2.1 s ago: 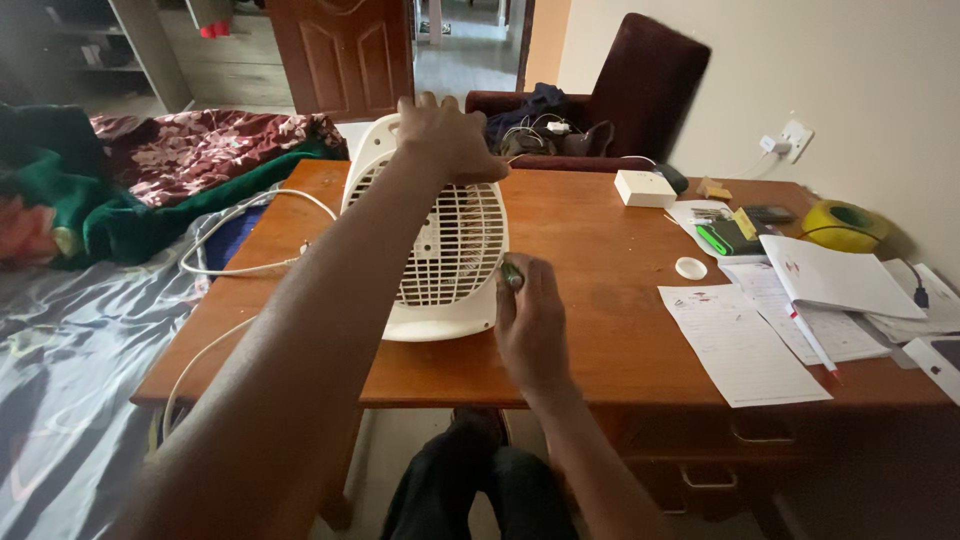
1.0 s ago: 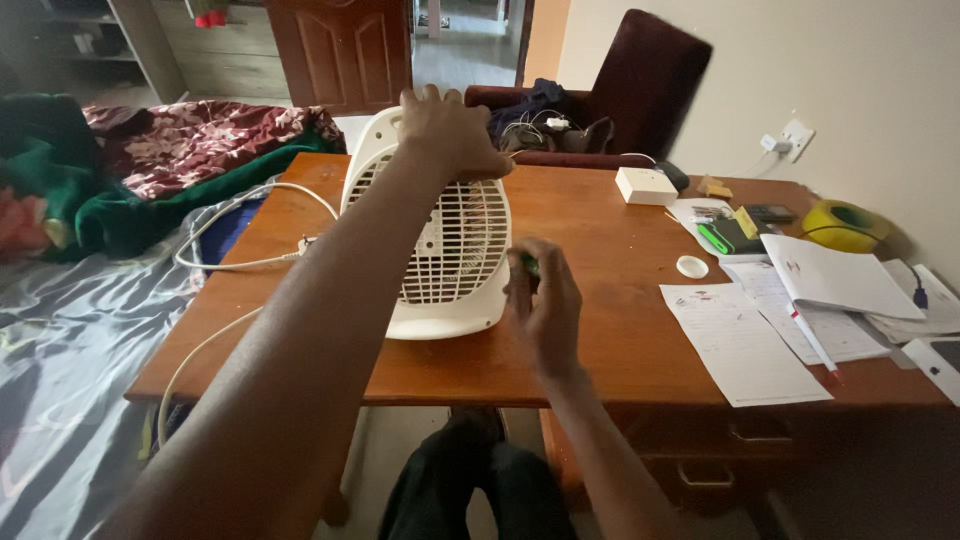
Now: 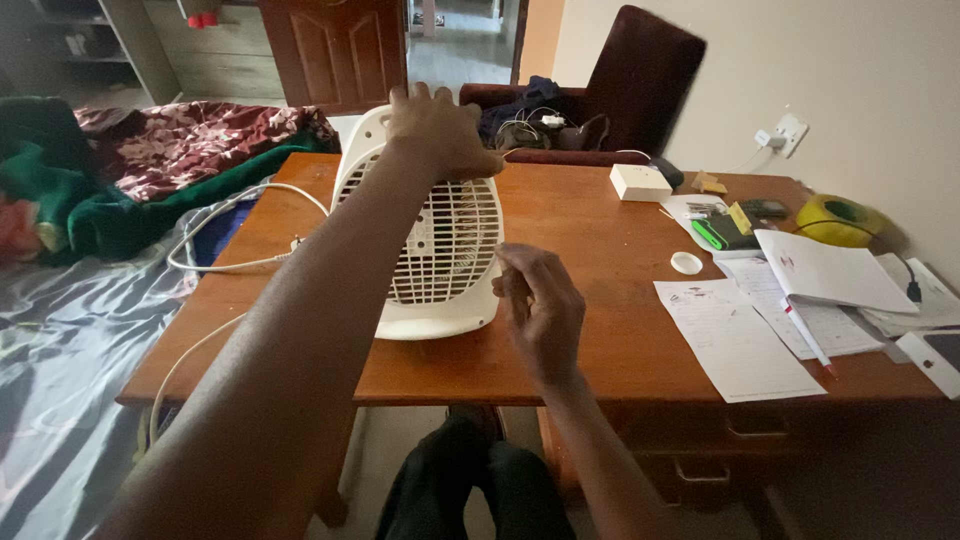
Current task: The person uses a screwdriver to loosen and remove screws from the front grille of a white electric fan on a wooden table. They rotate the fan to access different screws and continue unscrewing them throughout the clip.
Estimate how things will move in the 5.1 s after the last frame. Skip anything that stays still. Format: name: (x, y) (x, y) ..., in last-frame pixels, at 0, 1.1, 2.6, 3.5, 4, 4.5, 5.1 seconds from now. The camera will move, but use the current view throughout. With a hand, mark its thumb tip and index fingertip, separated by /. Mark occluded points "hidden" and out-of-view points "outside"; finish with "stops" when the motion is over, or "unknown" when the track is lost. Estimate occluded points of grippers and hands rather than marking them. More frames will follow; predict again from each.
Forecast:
green-handled screwdriver: (509, 266) (521, 266) (539, 263) (523, 259) (533, 251) (517, 249) (512, 252)
left hand: (493, 169)/(465, 123) (493, 166)/(464, 120) (500, 167)/(465, 130) (508, 170)/(470, 138) stops
right hand: (504, 263)/(500, 251) (511, 271)/(507, 256) (522, 254)/(537, 258) (504, 251)/(530, 260) (512, 244)/(529, 251) (508, 242)/(536, 235) (512, 263)/(504, 241)

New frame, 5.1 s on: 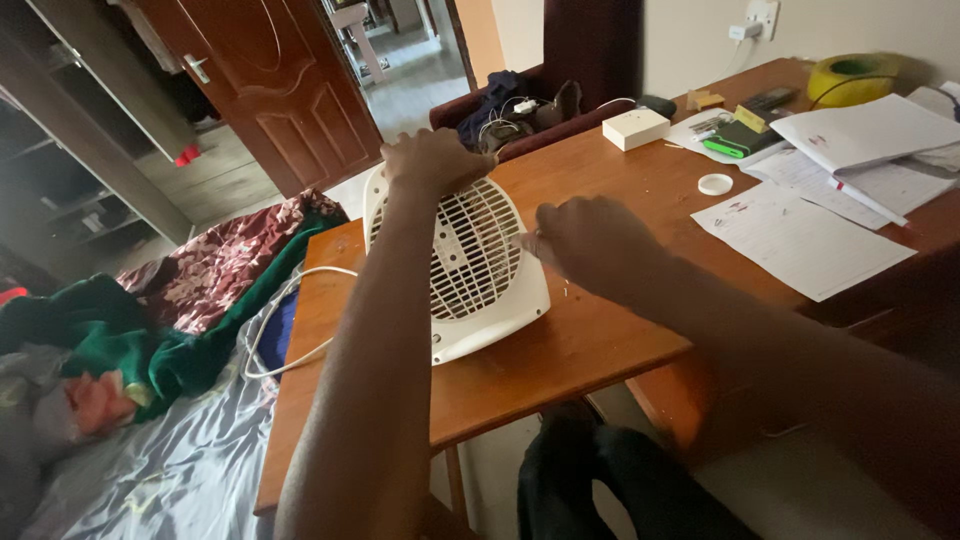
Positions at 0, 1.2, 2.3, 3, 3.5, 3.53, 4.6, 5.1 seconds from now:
right hand: (538, 251)/(522, 234) (539, 261)/(537, 234) (542, 264)/(531, 234) (527, 248)/(556, 235) (521, 241)/(548, 231) (522, 244)/(544, 228) (516, 245)/(537, 220) (524, 249)/(552, 238)

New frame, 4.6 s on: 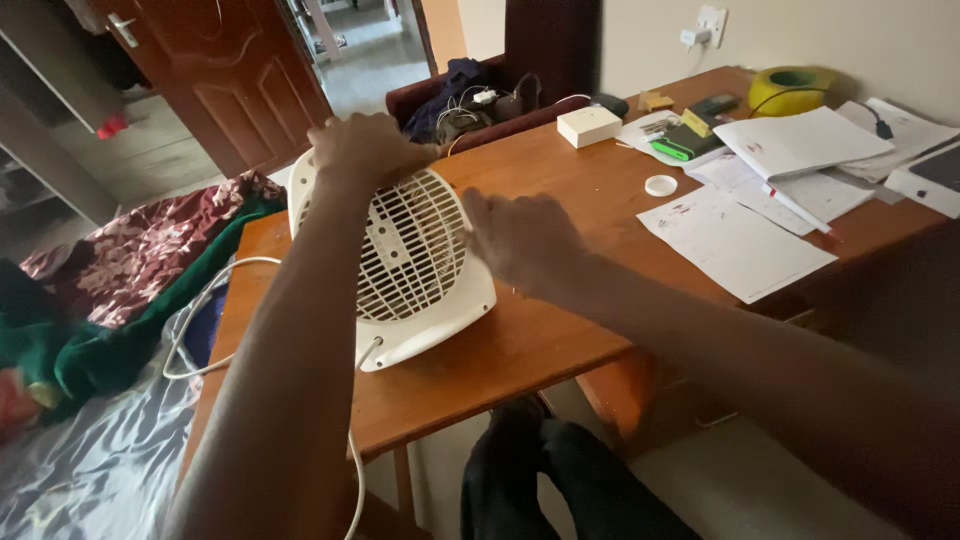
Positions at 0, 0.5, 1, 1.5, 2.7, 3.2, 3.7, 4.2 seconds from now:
green-handled screwdriver: (470, 233) (471, 235) (472, 238) hidden hidden hidden hidden (568, 269)
right hand: (459, 238)/(482, 212) (469, 242)/(498, 233) (482, 252)/(499, 237) (478, 249)/(487, 236) (491, 263)/(494, 260) (478, 249)/(481, 253) (482, 228)/(484, 228) (578, 283)/(592, 280)

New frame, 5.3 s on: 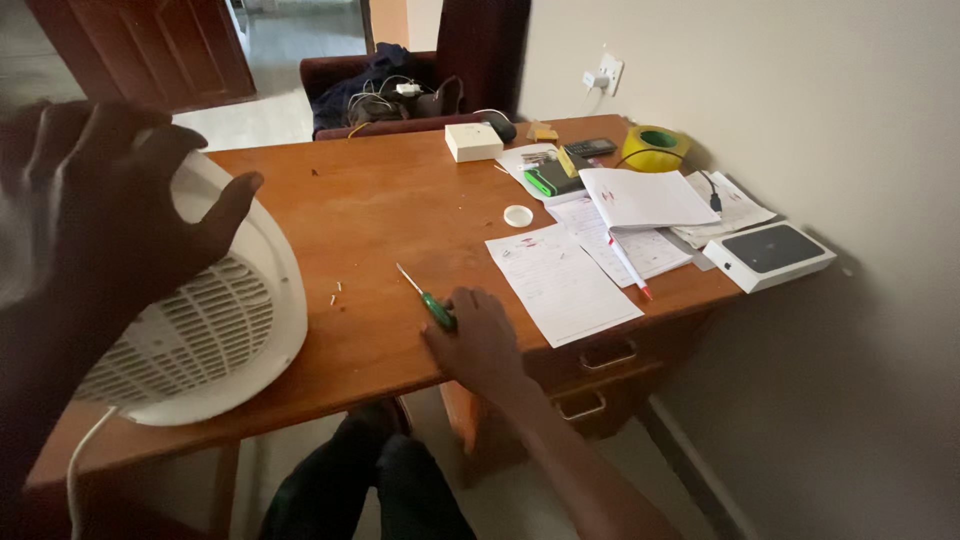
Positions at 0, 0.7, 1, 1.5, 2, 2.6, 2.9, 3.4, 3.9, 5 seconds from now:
white electric fan: (180, 293) (202, 306) (200, 294) (139, 276) (148, 286) (151, 283) (88, 259) (88, 245) (94, 247) (111, 237)
left hand: (244, 193)/(180, 153) (265, 233)/(210, 188) (261, 227)/(198, 194) (238, 205)/(177, 169) (65, 456)/outside (76, 393)/(73, 342) (24, 367)/(54, 319) (31, 342)/(60, 318) (33, 338)/(65, 321) (60, 331)/(94, 328)
right hand: (426, 328)/(451, 310) (562, 239)/(572, 237) (562, 247)/(567, 242) (557, 242)/(569, 232) (323, 265)/(328, 263) outside outside outside (11, 293)/(17, 304) (23, 277)/(30, 285)

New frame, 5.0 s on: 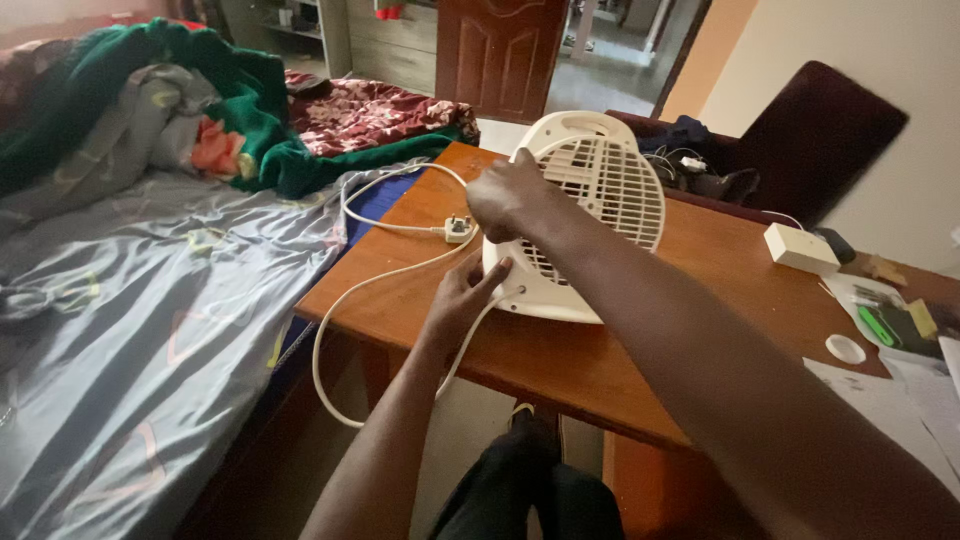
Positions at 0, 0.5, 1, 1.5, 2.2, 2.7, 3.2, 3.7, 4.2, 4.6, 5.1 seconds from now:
green-handled screwdriver: (735, 377) (735, 377) (735, 377) (737, 384) (537, 210) (514, 207) (508, 210) (503, 221) (506, 227) stops
right hand: (504, 220)/(499, 226) (493, 221)/(486, 220) (699, 159)/(707, 161) (736, 389)/(762, 395) (531, 209)/(543, 199) (498, 217)/(521, 208) (491, 220)/(512, 208) (491, 233)/(506, 218) (498, 239)/(498, 221) (497, 231)/(514, 220) (492, 228)/(508, 213)

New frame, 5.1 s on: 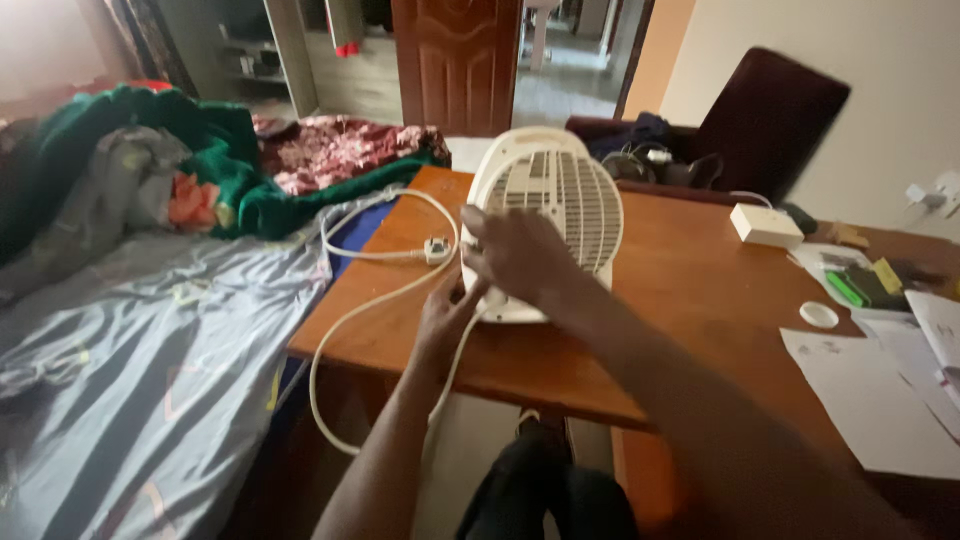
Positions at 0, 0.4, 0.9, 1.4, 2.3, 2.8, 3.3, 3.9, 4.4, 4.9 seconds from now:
left hand: (486, 279)/(475, 295) (484, 278)/(484, 280) (481, 279)/(479, 278) (482, 279)/(478, 269) (480, 277)/(474, 272) (480, 276)/(477, 270) (477, 285)/(472, 267) (487, 286)/(470, 257) (482, 281)/(479, 269) (484, 282)/(477, 271)
right hand: (459, 246)/(472, 230) (471, 270)/(466, 248) (458, 245)/(483, 237) (470, 236)/(480, 223) (478, 269)/(462, 213) (480, 266)/(478, 221) (454, 263)/(468, 257) (454, 252)/(460, 235) (461, 253)/(481, 242) (468, 249)/(492, 245)

